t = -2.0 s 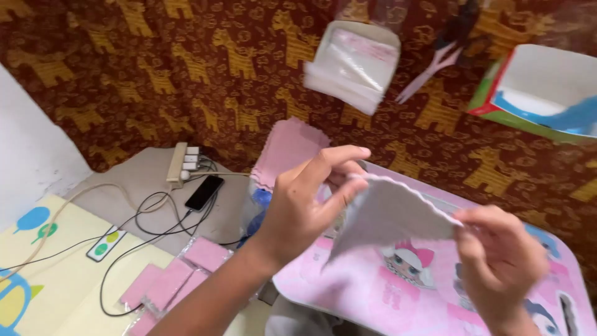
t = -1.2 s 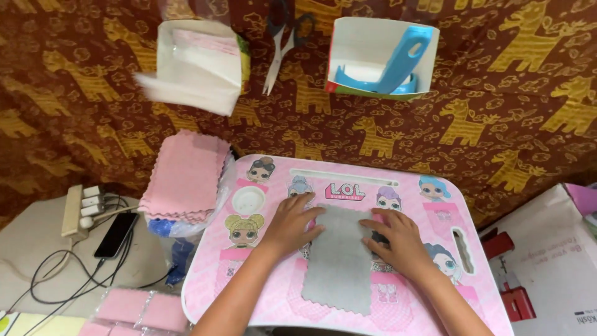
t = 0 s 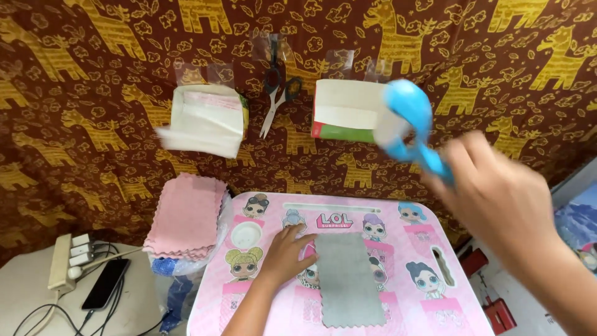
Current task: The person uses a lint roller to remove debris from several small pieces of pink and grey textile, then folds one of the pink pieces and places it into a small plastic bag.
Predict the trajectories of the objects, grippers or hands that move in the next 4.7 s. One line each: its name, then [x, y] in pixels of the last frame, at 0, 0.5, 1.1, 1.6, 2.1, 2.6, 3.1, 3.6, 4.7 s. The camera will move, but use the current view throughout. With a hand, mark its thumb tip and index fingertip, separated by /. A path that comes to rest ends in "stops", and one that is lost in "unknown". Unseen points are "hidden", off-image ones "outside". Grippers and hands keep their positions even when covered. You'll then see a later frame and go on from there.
blue lint roller: [410, 135] [379, 323] [334, 242] [376, 325] [339, 243] [370, 318] [348, 242] hidden [377, 325]
left hand: [317, 255]/[316, 236] [317, 256]/[315, 236] [302, 238]/[307, 226] [319, 260]/[318, 238] [303, 241]/[308, 227] [318, 259]/[316, 239] [316, 258]/[314, 238] [315, 255]/[315, 237] [311, 252]/[312, 239]
right hand: [416, 171]/[455, 164] outside [344, 262]/[338, 253] outside [349, 264]/[341, 255] outside [357, 266]/[349, 253] unknown

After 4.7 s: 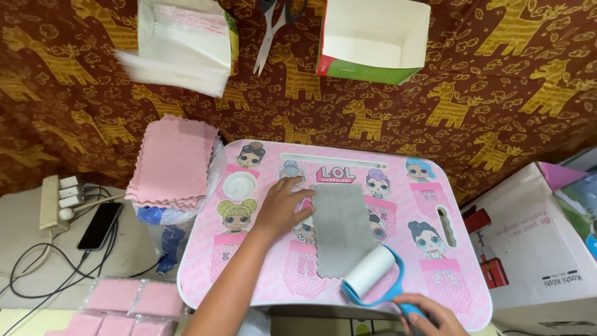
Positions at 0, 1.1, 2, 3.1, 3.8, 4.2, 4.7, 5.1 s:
blue lint roller: [377, 282] [354, 245] hidden hidden [334, 195] [370, 279] [336, 239] [360, 270]
left hand: [313, 207]/[315, 194] [307, 201]/[312, 192] [307, 201]/[315, 193] [306, 201]/[315, 193] [292, 194]/[306, 180] [292, 199]/[312, 193] stops
right hand: [407, 312]/[393, 300] [366, 276]/[357, 262] unknown

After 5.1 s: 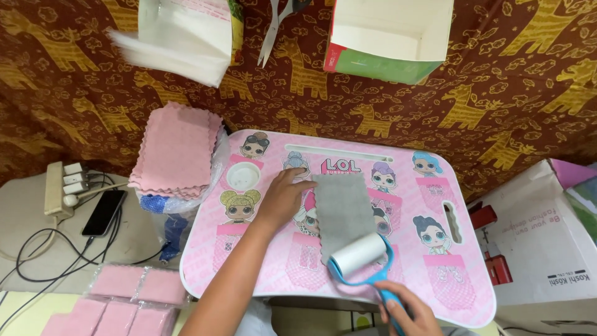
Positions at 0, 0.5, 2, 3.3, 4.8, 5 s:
blue lint roller: [364, 264] [341, 200] [355, 176] [338, 193] [363, 261] [342, 206]
left hand: [298, 191]/[316, 184] [292, 187]/[307, 165] [316, 205]/[313, 184] [300, 186]/[309, 176] [297, 191]/[314, 184] [292, 188]/[309, 174]
right hand: [385, 299]/[372, 284] [354, 226]/[345, 214] [358, 197]/[351, 186] [352, 217]/[341, 207] [379, 296]/[367, 280] [357, 233]/[346, 221]

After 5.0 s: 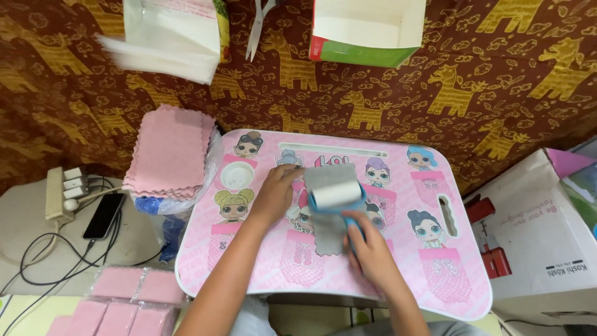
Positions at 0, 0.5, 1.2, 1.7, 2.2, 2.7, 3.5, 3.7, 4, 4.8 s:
pink and grey scalloped cloth: [330, 222] [330, 222] [330, 222] [330, 222] [330, 222] [330, 222] [330, 222] [330, 222] [330, 222] [340, 204]
blue lint roller: [339, 202] [340, 204] [352, 193] [356, 207] [379, 144] [422, 28] [373, 35] stops
left hand: [288, 186]/[304, 171] [292, 185]/[305, 175] [295, 189]/[309, 180] [296, 189]/[310, 180] [318, 209]/[315, 181] [319, 215]/[319, 190] [306, 190]/[308, 175] [305, 186]/[307, 171] [302, 177]/[305, 169] [302, 165]/[303, 165]
right hand: [352, 227]/[341, 216] [353, 231]/[341, 220] [355, 218]/[350, 202] [362, 238]/[355, 220] unknown

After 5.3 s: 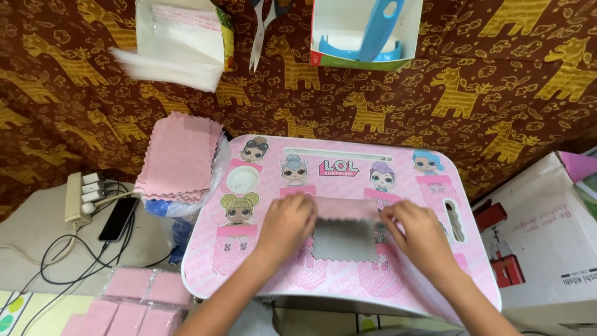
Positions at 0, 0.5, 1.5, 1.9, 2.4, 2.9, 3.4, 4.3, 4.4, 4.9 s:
pink and grey scalloped cloth: [344, 224] [349, 240] [347, 239] [346, 236] [343, 232] [330, 239] stops
blue lint roller: [369, 39] [369, 39] [369, 39] [369, 39] [369, 39] [369, 39] [350, 36] [387, 267] [380, 264] [360, 224]
left hand: [312, 213]/[310, 210] [312, 249]/[312, 249] [311, 260]/[319, 253] [302, 243]/[314, 242] [307, 218]/[323, 209] [306, 217]/[320, 204] [308, 214]/[317, 205] [306, 215]/[319, 205] stops
right hand: [385, 222]/[383, 217] [384, 261]/[384, 258] [389, 267]/[378, 259] [373, 275]/[364, 264] [341, 283]/[329, 272] [353, 179]/[338, 167] [399, 52]/[374, 39] [414, 301]/[408, 278] [405, 295]/[400, 273] [384, 248]/[378, 230]

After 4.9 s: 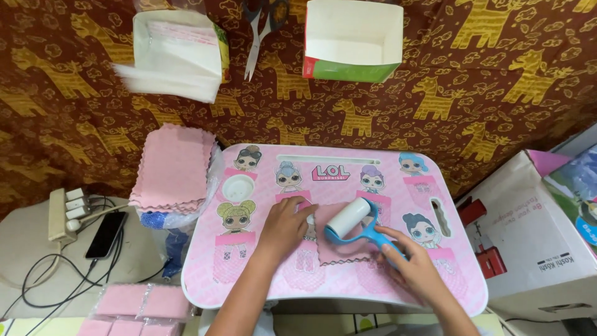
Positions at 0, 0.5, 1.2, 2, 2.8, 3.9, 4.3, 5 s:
blue lint roller: [357, 225] [353, 218] [357, 227] [365, 231] [369, 269] [365, 271] [350, 211] [364, 253]
right hand: [382, 246]/[374, 229] [388, 224]/[373, 213] [393, 231]/[380, 219] [396, 249]/[383, 234] [396, 308]/[388, 283] [376, 311]/[371, 290] [359, 241]/[354, 223] [387, 286]/[376, 269]

